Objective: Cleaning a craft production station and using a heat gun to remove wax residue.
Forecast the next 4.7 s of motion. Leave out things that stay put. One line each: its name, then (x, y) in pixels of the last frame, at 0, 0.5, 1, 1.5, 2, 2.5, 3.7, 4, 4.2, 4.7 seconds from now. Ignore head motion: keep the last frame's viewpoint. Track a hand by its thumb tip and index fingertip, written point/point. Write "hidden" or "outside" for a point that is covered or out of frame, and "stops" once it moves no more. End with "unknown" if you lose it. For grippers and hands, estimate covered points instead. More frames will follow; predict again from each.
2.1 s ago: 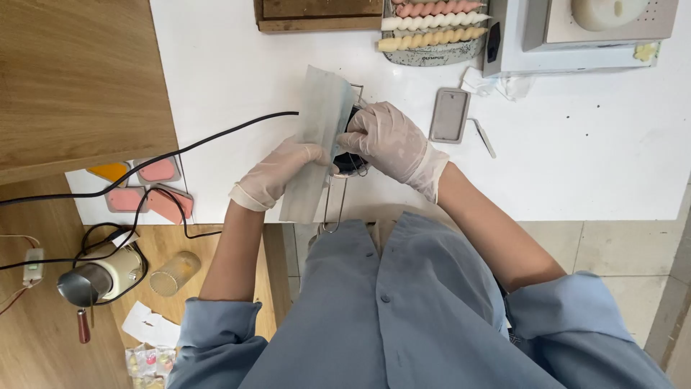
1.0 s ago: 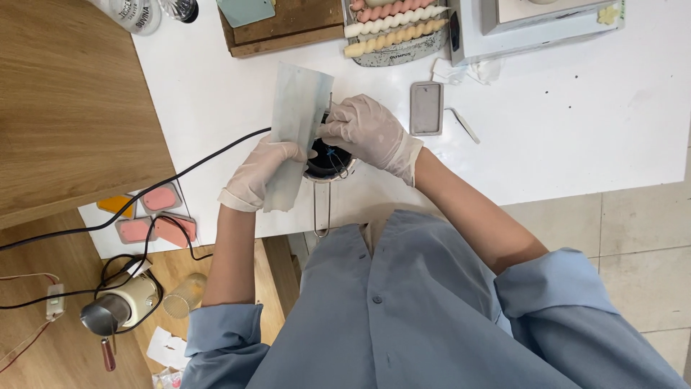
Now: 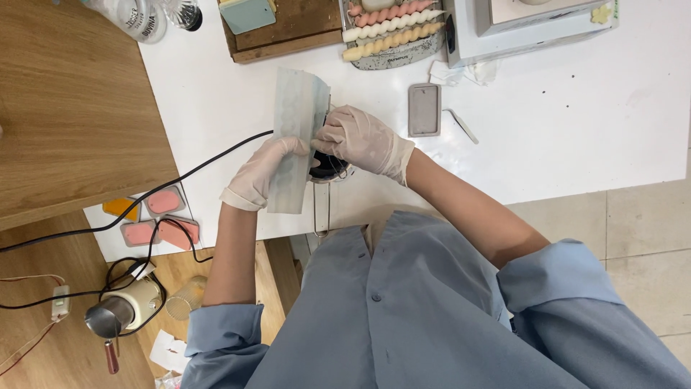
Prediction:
long translucent blue silicone mold: (296, 140) (294, 143) (298, 143) (297, 153) (290, 161) (295, 157) (294, 152) (294, 153) (295, 156) (291, 158)
left hand: (299, 144)/(313, 150) (299, 145)/(309, 148) (299, 149)/(310, 151) (293, 153)/(317, 145) (286, 152)/(321, 139) (299, 153)/(313, 153) (302, 157)/(315, 153) (301, 157)/(321, 152) (300, 156)/(312, 155) (294, 155)/(307, 152)
right hand: (331, 149)/(313, 142) (331, 150)/(313, 142) (330, 152)/(323, 142) (334, 139)/(324, 130) (329, 141)/(311, 131) (344, 147)/(330, 140) (329, 140)/(325, 132) (327, 139)/(325, 134) (329, 146)/(325, 140) (327, 150)/(323, 145)

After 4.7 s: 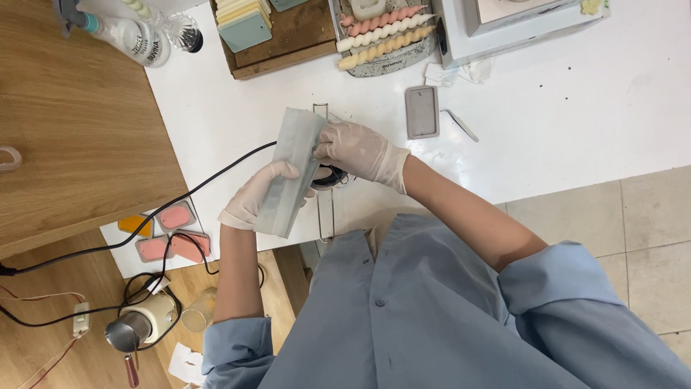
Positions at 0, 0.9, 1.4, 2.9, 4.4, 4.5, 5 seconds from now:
long translucent blue silicone mold: (289, 172) (282, 179) (277, 181) (292, 172) (281, 163) (285, 157) (305, 148)
small metal scraper: hidden hidden hidden hidden (356, 126) (343, 142) (322, 155)
left hand: (291, 168)/(306, 165) (277, 166)/(313, 156) (274, 167)/(310, 157) (296, 186)/(312, 176) (274, 168)/(306, 144) (277, 162)/(310, 138) (298, 155)/(324, 141)
right hand: (324, 162)/(320, 157) (327, 154)/(313, 146) (331, 155)/(313, 149) (331, 158)/(329, 152) (363, 126)/(358, 108) (351, 147)/(343, 133) (332, 158)/(325, 149)

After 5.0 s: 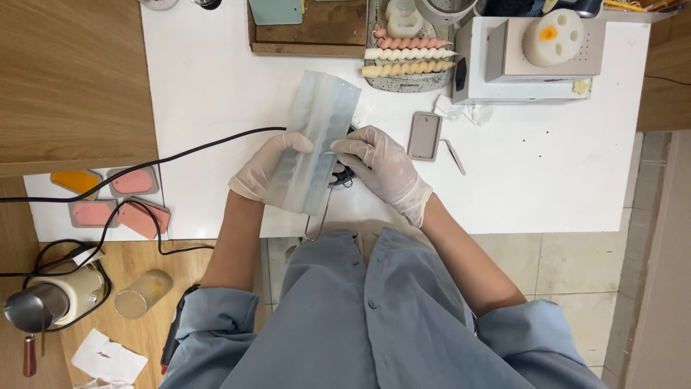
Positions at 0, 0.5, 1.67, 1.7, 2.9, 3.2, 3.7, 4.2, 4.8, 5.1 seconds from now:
long translucent blue silicone mold: (314, 142) (307, 131) (283, 126) (281, 126) (288, 122) (301, 117) (306, 118) (326, 128) (327, 130) (334, 126)
small metal scraper: (331, 152) (328, 147) (332, 138) (331, 136) (322, 132) (326, 132) (346, 132) (341, 131) (341, 146) hidden
left hand: (309, 147)/(333, 138) (309, 144)/(329, 129) (315, 154)/(305, 115) (313, 155)/(304, 121) (313, 125)/(314, 93) (319, 123)/(308, 92) (304, 125)/(298, 117) (320, 132)/(323, 124) (322, 133)/(319, 124) (327, 132)/(327, 127)
right hand: (341, 158)/(336, 147) (337, 154)/(334, 139) (339, 150)/(343, 142) (338, 149)/(343, 142) (330, 142)/(326, 137) (337, 141)/(330, 140) (358, 142)/(350, 135) (351, 136)/(346, 125) (352, 152)/(344, 141) (347, 146)/(343, 135)

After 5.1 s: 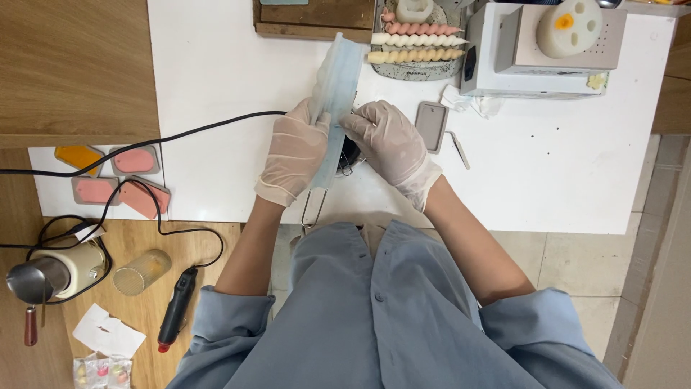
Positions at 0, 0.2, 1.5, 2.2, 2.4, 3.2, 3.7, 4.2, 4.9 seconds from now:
long translucent blue silicone mold: (336, 111) (336, 109) (329, 107) (323, 98) (317, 93) (311, 80) (283, 110) (279, 172) (313, 180)
small metal scraper: hidden hidden hidden hidden hidden (334, 121) (373, 114) (355, 109) (356, 98)
left hand: (328, 118)/(328, 112) (329, 115)/(330, 105) (323, 109)/(322, 103) (322, 105)/(323, 97) (316, 101)/(316, 92) (316, 94)/(313, 83) (286, 118)/(277, 109) (273, 161)/(274, 165) (314, 172)/(317, 172)
right hand: (348, 133)/(345, 121) (345, 136)/(340, 123) (342, 143)/(333, 132) (341, 136)/(338, 125) (339, 136)/(335, 125) (342, 126)/(339, 115) (377, 122)/(377, 115) (357, 110)/(361, 93) (356, 100)/(359, 95)

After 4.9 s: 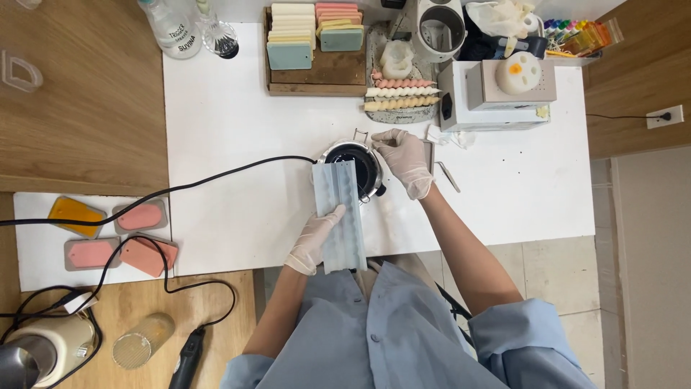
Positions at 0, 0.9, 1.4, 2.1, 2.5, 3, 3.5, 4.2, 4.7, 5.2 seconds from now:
long translucent blue silicone mold: (339, 216) (290, 178) (322, 146) (344, 147) (342, 139) (341, 132) (308, 129) (251, 222) (243, 218) (243, 218)
small metal scraper: (373, 143) (369, 129) (357, 146) (363, 156) (370, 163) (369, 178) (381, 161) (383, 160) (374, 156) (376, 155)
left hand: (342, 208)/(340, 210) (286, 171)/(287, 170) (333, 146)/(326, 137) (353, 146)/(345, 140) (351, 137)/(344, 136) (349, 129)/(340, 123) (322, 127)/(313, 120) (247, 207)/(228, 208) (327, 209)/(328, 207) (338, 210)/(355, 223)
right hand: (374, 144)/(375, 140) (379, 133)/(373, 125) (365, 156)/(367, 142) (372, 163)/(366, 155) (379, 167)/(373, 160) (376, 181)/(372, 175) (387, 166)/(385, 155) (394, 158)/(387, 154) (382, 154)/(380, 156) (378, 154)/(386, 155)

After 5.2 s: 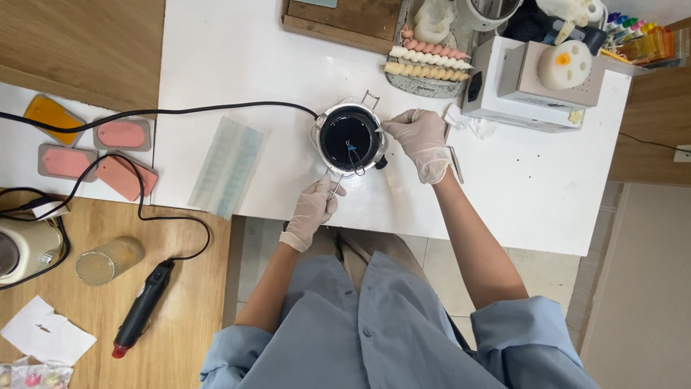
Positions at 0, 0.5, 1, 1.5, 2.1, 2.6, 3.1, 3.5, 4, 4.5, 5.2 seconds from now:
small metal scraper: (381, 125) (376, 123) (403, 119) (396, 149) hidden hidden hidden hidden hidden hidden hidden
small gray rectangular mold: (432, 133) (432, 133) (432, 133) (432, 133) (432, 133) (432, 133) (448, 165) (467, 178) stops
crumpled white tissue: (469, 122) (469, 122) (469, 122) (469, 122) (469, 122) (469, 122) (457, 108) hidden hidden hidden hidden
left hand: (326, 177)/(342, 194) (325, 175)/(340, 195) (325, 175)/(341, 194) (302, 162)/(289, 147) (284, 163)/(270, 149) (456, 170)/(445, 148) (440, 179)/(430, 151) (464, 209)/(447, 190) (370, 245)/(346, 237) (347, 216)/(321, 204) (352, 243)/(330, 229)
right hand: (383, 125)/(392, 128) (382, 122)/(383, 121) (410, 129)/(413, 119) (405, 160)/(407, 149) (472, 172)/(474, 167) (504, 148)/(507, 142) (463, 113)/(460, 98) (403, 80)/(393, 72) (328, 41)/(326, 29) (386, 104)/(383, 98) (411, 97)/(398, 93)

